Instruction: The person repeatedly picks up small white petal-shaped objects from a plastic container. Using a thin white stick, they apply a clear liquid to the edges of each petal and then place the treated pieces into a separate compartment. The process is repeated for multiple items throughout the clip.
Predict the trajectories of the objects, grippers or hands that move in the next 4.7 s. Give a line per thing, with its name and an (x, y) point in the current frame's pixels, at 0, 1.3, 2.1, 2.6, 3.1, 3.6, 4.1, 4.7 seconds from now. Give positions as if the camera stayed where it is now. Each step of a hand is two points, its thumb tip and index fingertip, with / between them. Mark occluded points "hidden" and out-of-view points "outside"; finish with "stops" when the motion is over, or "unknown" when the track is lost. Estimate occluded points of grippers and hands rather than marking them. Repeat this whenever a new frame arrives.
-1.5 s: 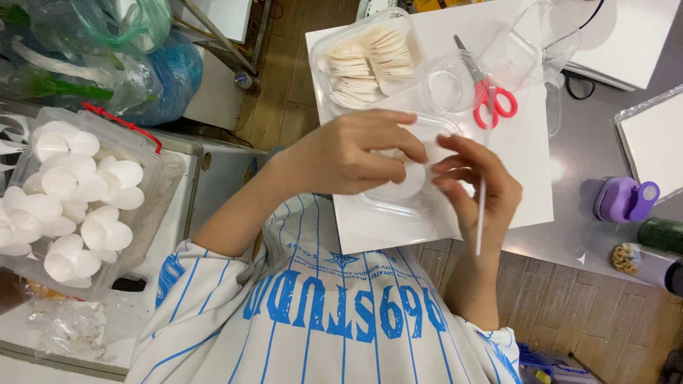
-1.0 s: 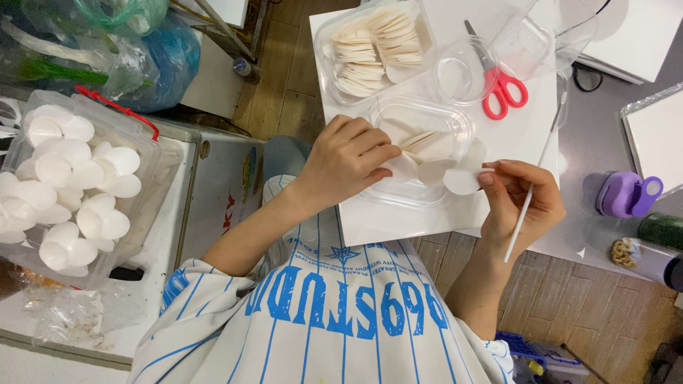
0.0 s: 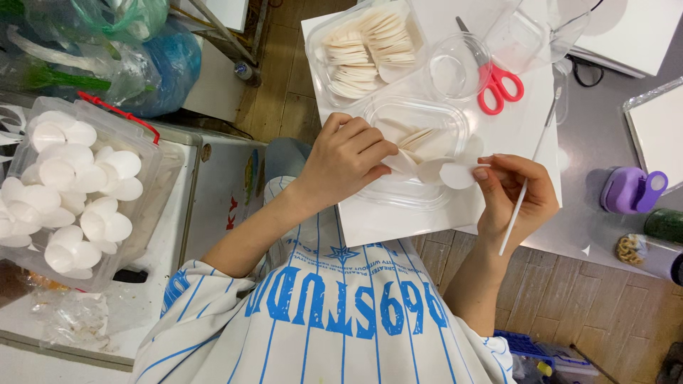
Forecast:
thin white brush: (529, 173) (491, 184) (483, 188) (469, 186) (457, 188) (472, 187) (469, 186) (483, 209)
white petal stack: (457, 175) (421, 184) (417, 177) (413, 173) (415, 207) (428, 180) (412, 199) (376, 183)
left hand: (388, 173)/(392, 155) (409, 171)/(409, 152) (402, 166)/(402, 150) (413, 172)/(426, 139) (392, 195)/(416, 179) (403, 211)/(419, 196) (403, 219)/(409, 186) (357, 206)/(369, 168)
right hand: (481, 165)/(501, 159) (439, 184)/(459, 180) (437, 182)/(450, 174) (424, 195)/(437, 183) (452, 213)/(438, 201) (437, 195)/(447, 173) (421, 194)/(433, 178) (443, 215)/(444, 182)

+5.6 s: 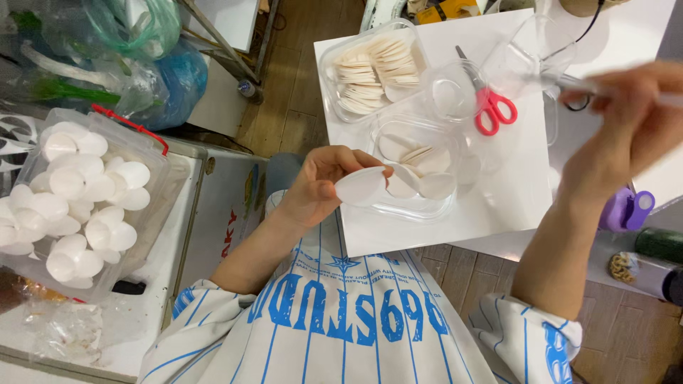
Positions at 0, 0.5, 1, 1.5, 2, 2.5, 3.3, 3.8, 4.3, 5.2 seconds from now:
thin white brush: (610, 92) (512, 264) (543, 277) (531, 194) (509, 189) (498, 272) (484, 248) (470, 217) (459, 190) (568, 198)
white petal stack: (362, 186) (393, 209) (395, 205) (362, 175) (367, 176) (410, 211) (418, 208) (401, 197) (404, 192) (368, 164)
white oval petal piece: (467, 169) (467, 169) (467, 169) (467, 169) (480, 173) (431, 226) hidden hidden hidden hidden
left hand: (332, 191)/(359, 175) (357, 212)/(387, 196) (363, 207)/(392, 192) (338, 182)/(362, 160) (344, 181)/(365, 163) (389, 222)/(402, 193) (394, 223)/(409, 197) (392, 202)/(401, 191) (398, 197)/(399, 187) (355, 161)/(364, 146)
right hand: (623, 101)/(603, 94) (483, 284)/(469, 234) (479, 262)/(478, 232) (492, 186)/(514, 184) (475, 175)/(492, 177) (441, 242)/(442, 240) (429, 219)/(433, 216) (410, 208)/(420, 202) (415, 200)/(421, 182) (527, 152)/(529, 147)

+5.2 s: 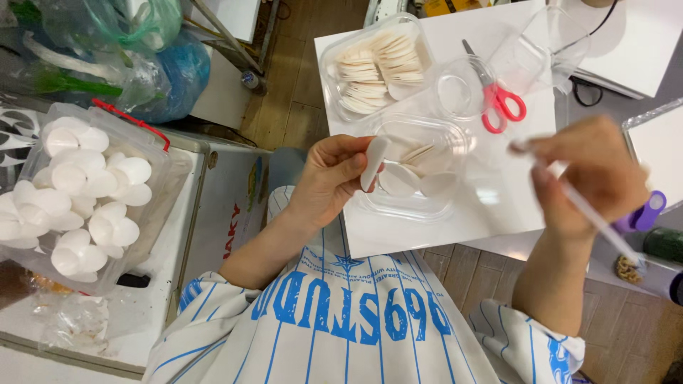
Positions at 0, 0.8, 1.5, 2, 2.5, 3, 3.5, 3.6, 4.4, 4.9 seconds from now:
thin white brush: (578, 201) (459, 263) (502, 217) (508, 223) (508, 220) (482, 201) (488, 192) (489, 192) (478, 191) (462, 198)
white petal stack: (374, 162) (392, 171) (463, 232) (467, 225) (468, 221) (427, 187) (435, 168) (435, 169) (429, 163) (416, 177)
white oval petal: hidden hidden hidden hidden hidden (432, 144) (424, 171) (424, 172) hidden hidden
left hand: (360, 159)/(369, 144) (376, 166)/(387, 152) (412, 145)/(413, 138) (414, 88)/(402, 89) (414, 77)/(402, 72) (410, 144)/(398, 144) (407, 178)/(396, 180) (411, 179)/(397, 180) (422, 188)/(411, 188) (407, 183)/(409, 153)
right hand: (537, 153)/(539, 147) (429, 252)/(425, 237) (477, 234)/(472, 217) (474, 227)/(480, 217) (477, 219)/(480, 213) (440, 191)/(456, 185) (444, 170)/(460, 165) (444, 168)/(461, 163) (438, 173)/(455, 170) (421, 175)/(432, 174)

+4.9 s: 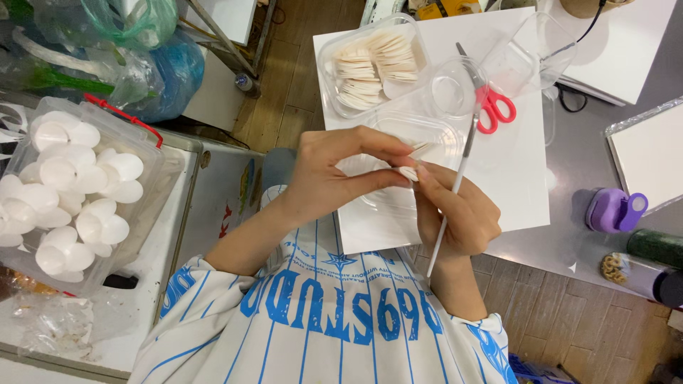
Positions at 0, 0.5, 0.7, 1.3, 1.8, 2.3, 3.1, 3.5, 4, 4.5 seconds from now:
thin white brush: (454, 192) (448, 187) (458, 178) (451, 181) (454, 189) (460, 189) (459, 193) (461, 193) (547, 177) (527, 184)
white petal stack: (409, 172) (392, 182) (408, 182) (407, 195) (402, 200) (419, 203) (418, 197) (419, 192) (499, 157) (468, 165)
left hand: (401, 177)/(402, 148) (404, 168)/(400, 157) (400, 205)/(409, 159) (405, 224)/(413, 171) (393, 197)/(403, 171) (406, 234)/(423, 175) (401, 231)/(418, 175) (397, 222)/(416, 173) (363, 164)/(358, 120) (348, 156)/(324, 102)
right hand: (413, 171)/(424, 169) (401, 182)/(411, 166) (420, 177)/(428, 167) (421, 186)/(426, 178) (414, 199)/(420, 184) (422, 217)/(444, 188) (423, 207)/(445, 193) (424, 204)/(447, 194) (496, 158)/(523, 169) (508, 166)/(507, 172)

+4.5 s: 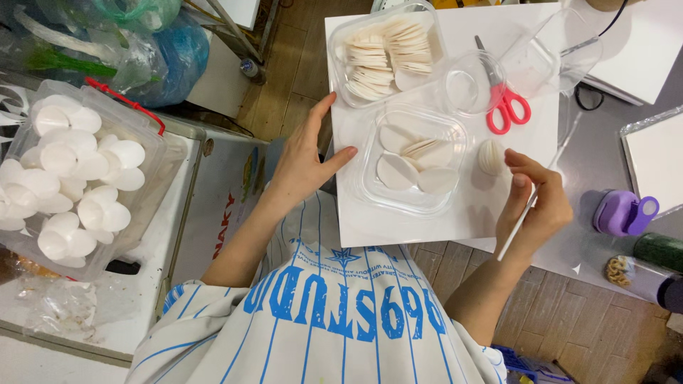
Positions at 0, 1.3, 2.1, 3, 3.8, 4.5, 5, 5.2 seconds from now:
thin white brush: (539, 186) (488, 193) (473, 194) (478, 199) (475, 197) (480, 199) (493, 184) (486, 184)
white oval petal: (437, 180) (428, 177) (419, 177) (418, 174) (419, 175) (422, 177) (434, 167) (427, 167)
white oval petal: hidden hidden hidden hidden (420, 27) (436, 23) stops
left hand: (355, 151)/(332, 95) (390, 164)/(385, 159) (413, 105)/(410, 94) (419, 57)/(409, 54) (398, 17)/(405, 5) (408, 27)/(406, 20) (422, 154)/(431, 140) (417, 157)/(423, 139)
right hand: (520, 166)/(518, 172) (464, 170)/(459, 174) (427, 178)/(439, 176) (436, 180)/(448, 175) (434, 178)/(446, 172) (439, 179)/(455, 176) (456, 160)/(465, 155) (453, 161)/(459, 155)

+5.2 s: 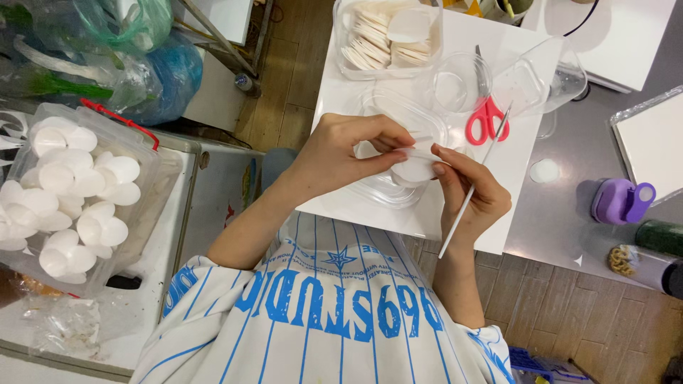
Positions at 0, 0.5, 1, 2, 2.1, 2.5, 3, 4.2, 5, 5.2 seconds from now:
thin white brush: (475, 181) (464, 185) (466, 187) (457, 185) (458, 186) (457, 188) (458, 192) (453, 189) (457, 184) (473, 195)
white oval petal: (415, 167) (411, 157) (417, 164) (401, 172) (402, 174) (407, 178) (410, 197) (403, 197) (402, 184) (400, 179)
left hand: (403, 158)/(408, 141) (400, 143)/(408, 121) (402, 156)/(423, 130) (403, 171)/(421, 143) (403, 176)/(418, 148) (407, 176)/(428, 138) (391, 187)/(414, 171) (381, 186)/(394, 173) (390, 207)/(400, 176) (390, 204)/(389, 160)
right hand: (441, 161)/(447, 154) (425, 171)/(436, 160) (433, 168)/(439, 155) (425, 179)/(429, 165) (426, 178)/(429, 174) (423, 200)/(429, 180) (443, 205)/(431, 193) (434, 197)/(428, 191) (412, 181)/(422, 168) (425, 186)/(439, 170)

